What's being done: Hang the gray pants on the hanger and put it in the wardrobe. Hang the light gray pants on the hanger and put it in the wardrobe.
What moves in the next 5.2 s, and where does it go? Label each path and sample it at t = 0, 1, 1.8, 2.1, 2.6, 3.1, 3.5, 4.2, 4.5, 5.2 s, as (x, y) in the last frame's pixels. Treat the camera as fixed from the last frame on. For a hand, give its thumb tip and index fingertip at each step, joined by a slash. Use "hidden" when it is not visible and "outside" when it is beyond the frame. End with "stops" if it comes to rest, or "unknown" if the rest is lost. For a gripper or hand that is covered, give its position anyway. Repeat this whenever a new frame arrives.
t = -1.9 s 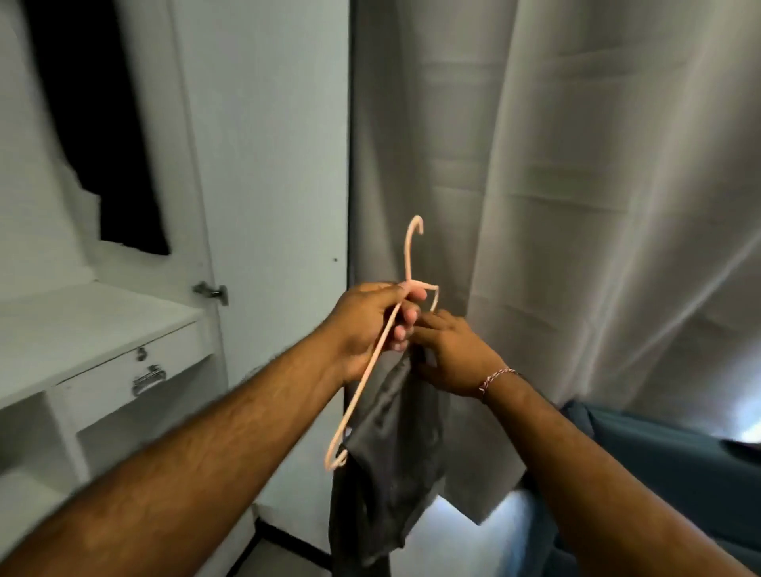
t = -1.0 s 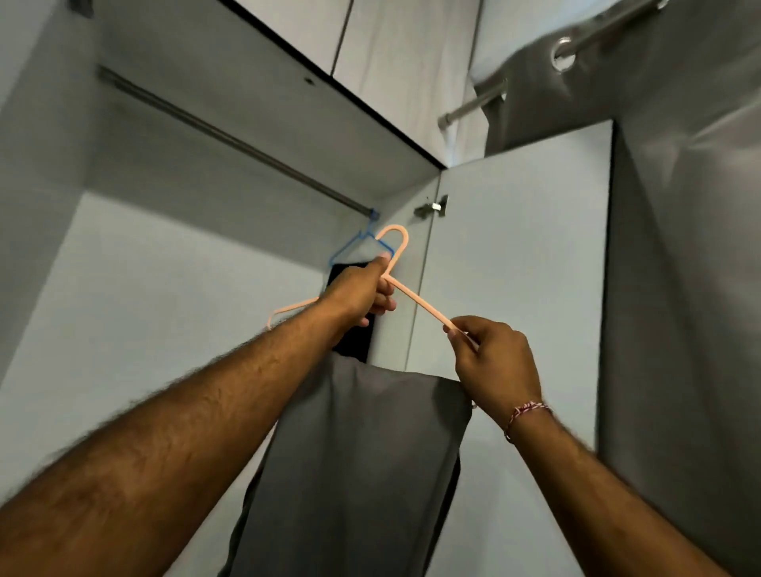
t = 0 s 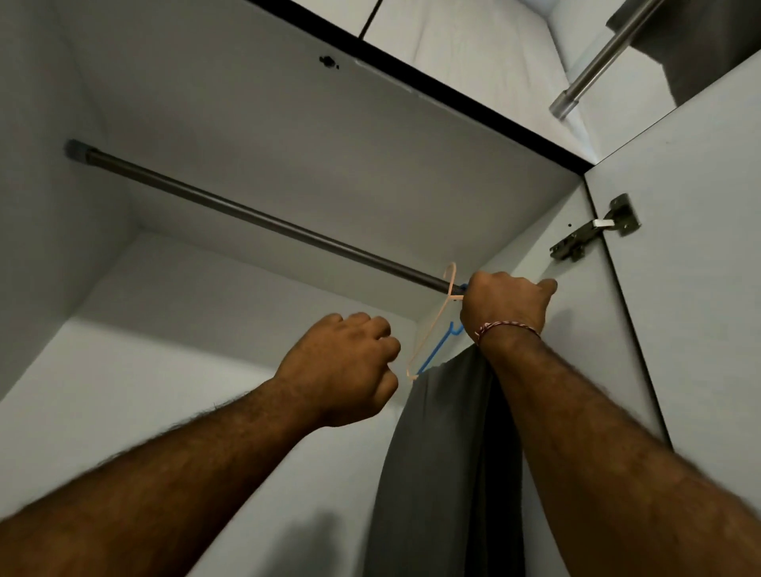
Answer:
dark gray pants: (434, 476) outside hidden hidden hidden hidden hidden hidden hidden hidden

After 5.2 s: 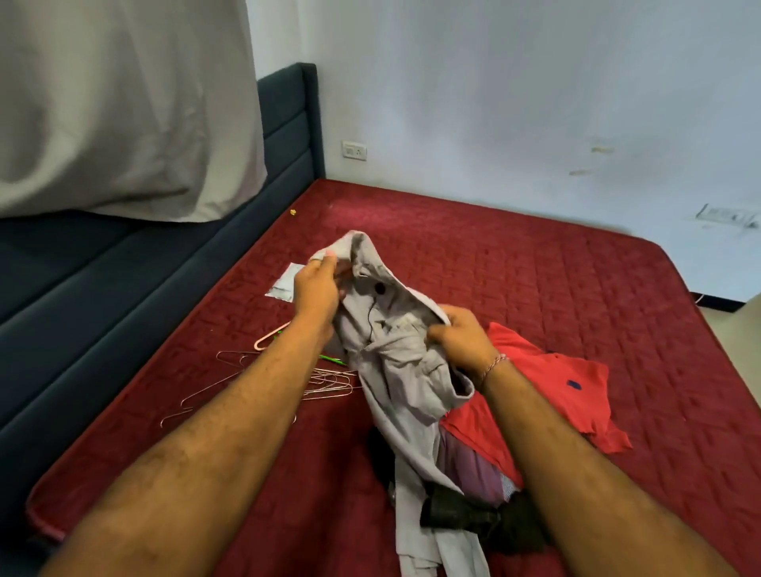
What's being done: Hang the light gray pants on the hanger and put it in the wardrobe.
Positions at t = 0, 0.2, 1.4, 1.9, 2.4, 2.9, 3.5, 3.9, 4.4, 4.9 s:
light gray pants: (398, 363) (384, 361) (280, 458) (315, 461) (350, 528) (359, 492) (357, 499) (324, 472) (313, 437) (277, 443)
left hand: (338, 256)/(348, 258) (329, 291)/(315, 262) (279, 398)/(277, 403) (311, 452)/(299, 462) (357, 479)/(354, 482) (352, 483)/(344, 487) (351, 494)/(344, 499) (335, 515)/(325, 518) (317, 410)/(310, 400) (261, 389)/(261, 390)
right hand: (432, 341)/(425, 336) (395, 312)/(380, 306) (297, 434)/(298, 412) (349, 472)/(364, 469) (368, 493)/(371, 496) (418, 472)/(416, 472) (414, 484)/(412, 473) (389, 433)/(385, 426) (333, 404)/(334, 397) (272, 378)/(282, 371)

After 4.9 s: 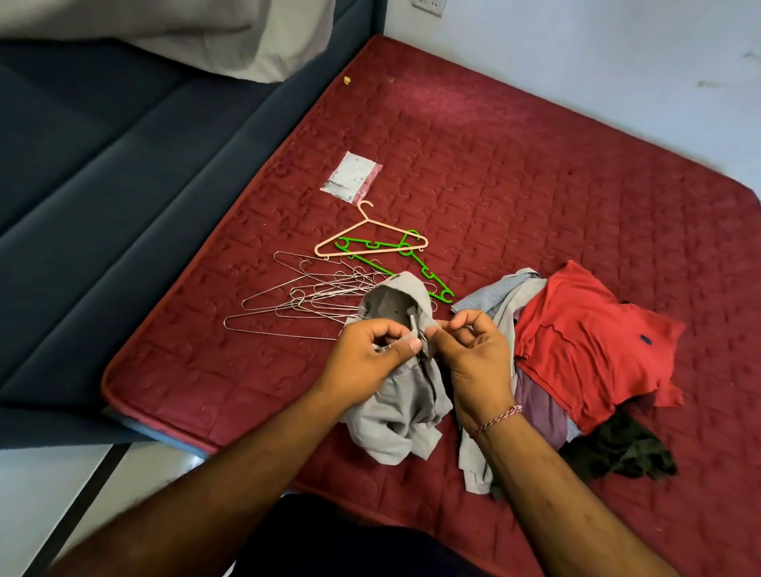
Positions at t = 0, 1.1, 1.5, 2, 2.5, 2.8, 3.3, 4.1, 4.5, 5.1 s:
light gray pants: (398, 387) (371, 369) (370, 379) (362, 385) (367, 391) (373, 394) (379, 398) (367, 384) (381, 387) (407, 370)
left hand: (413, 344)/(410, 343) (379, 320)/(390, 320) (383, 327)/(383, 325) (384, 329)/(369, 287) (389, 337)/(387, 332) (383, 329)/(380, 334) (385, 331)/(374, 336) (376, 297)/(370, 301) (395, 325)/(396, 293) (325, 301)/(334, 288)
right hand: (427, 333)/(449, 330) (393, 320)/(396, 275) (391, 320)/(415, 299) (390, 330)/(403, 313) (396, 340)/(407, 321) (397, 329)/(401, 335) (397, 329)/(394, 313) (380, 337)/(403, 313) (376, 341)/(381, 324) (466, 346)/(481, 344)

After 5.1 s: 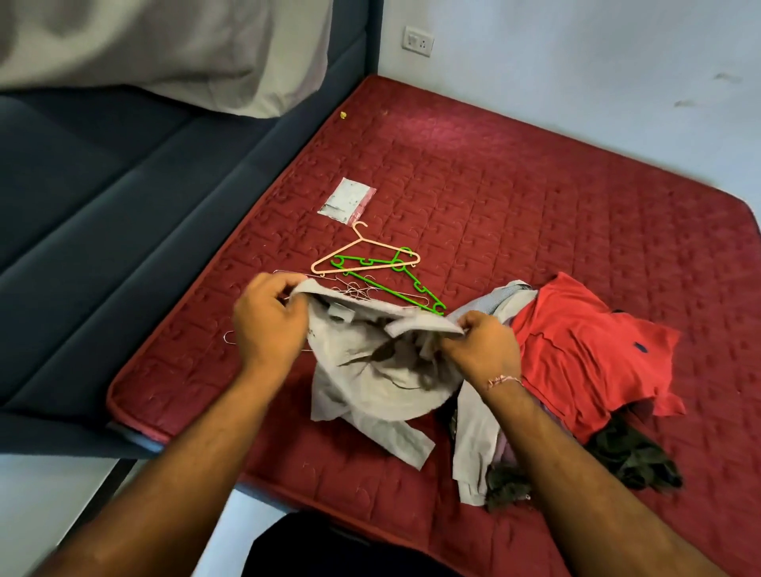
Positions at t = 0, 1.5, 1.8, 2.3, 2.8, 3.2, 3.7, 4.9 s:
light gray pants: (380, 363) (579, 156) (557, 151) (508, 105) (464, 51) (444, 105) (405, 87) (594, 62)
left hand: (302, 298)/(311, 287) (593, 167)/(635, 109) (549, 108)/(592, 63) outside outside outside unknown
right hand: (438, 342)/(452, 340) outside outside outside outside outside outside unknown

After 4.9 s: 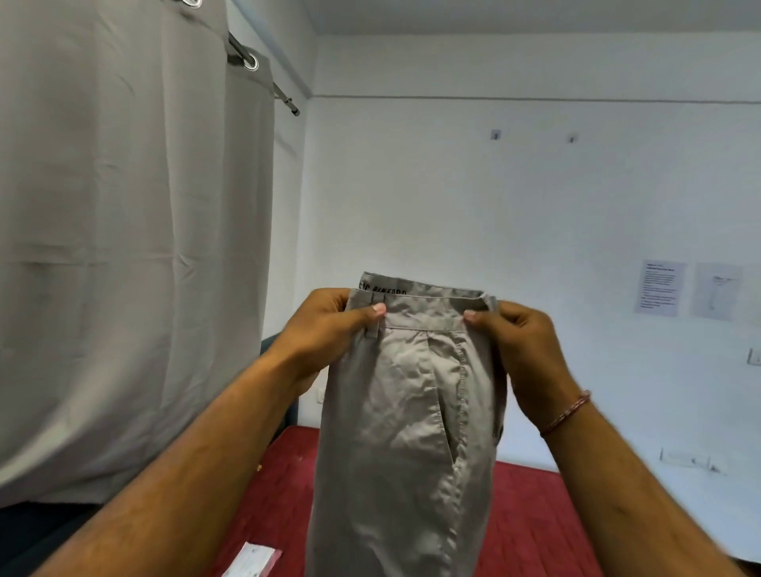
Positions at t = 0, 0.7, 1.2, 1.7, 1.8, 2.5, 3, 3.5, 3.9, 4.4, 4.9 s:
light gray pants: (407, 434) (453, 431) (475, 400) outside outside outside stops
left hand: (384, 307)/(388, 322) (447, 328)/(443, 334) (486, 378)/(483, 358) outside outside outside outside outside outside outside outside
right hand: (468, 313)/(461, 321) (507, 327)/(509, 329) (557, 373)/(558, 362) outside outside outside outside outside outside outside outside

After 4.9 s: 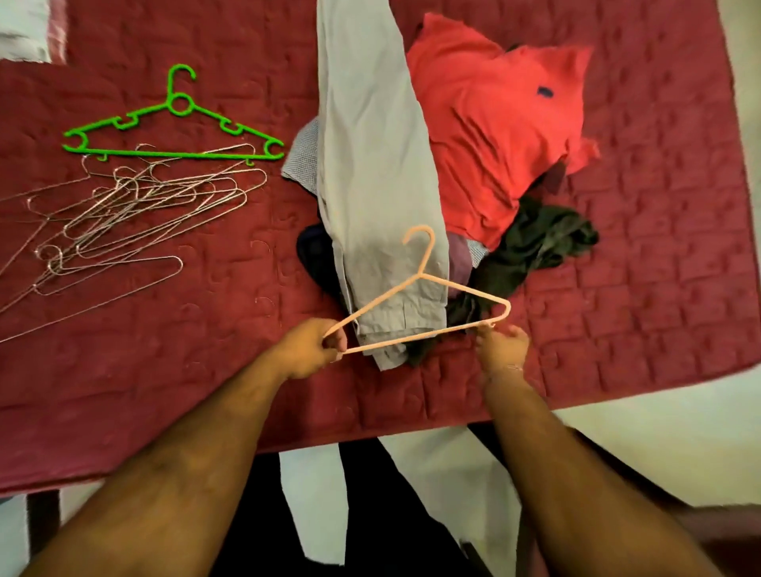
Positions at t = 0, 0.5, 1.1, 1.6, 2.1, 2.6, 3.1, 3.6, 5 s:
light gray pants: (380, 173) (381, 183) (383, 175) (389, 180) (399, 198) (412, 205) (428, 164) (344, 25) outside
peach plastic hanger: (421, 297) (419, 321) (409, 289) (400, 187) (403, 129) (418, 129) (464, 44) outside hidden
left hand: (328, 358)/(336, 351) (346, 379)/(347, 368) (346, 363)/(346, 358) (317, 262)/(319, 262) (318, 189)/(296, 181) (321, 186)/(319, 189) (298, 76)/(304, 80) outside unknown
right hand: (483, 327)/(491, 328) (413, 321)/(427, 325) (413, 321)/(428, 309) (431, 320)/(444, 298) (469, 331)/(477, 310) (473, 367)/(477, 348) (510, 268)/(521, 233) outside unknown

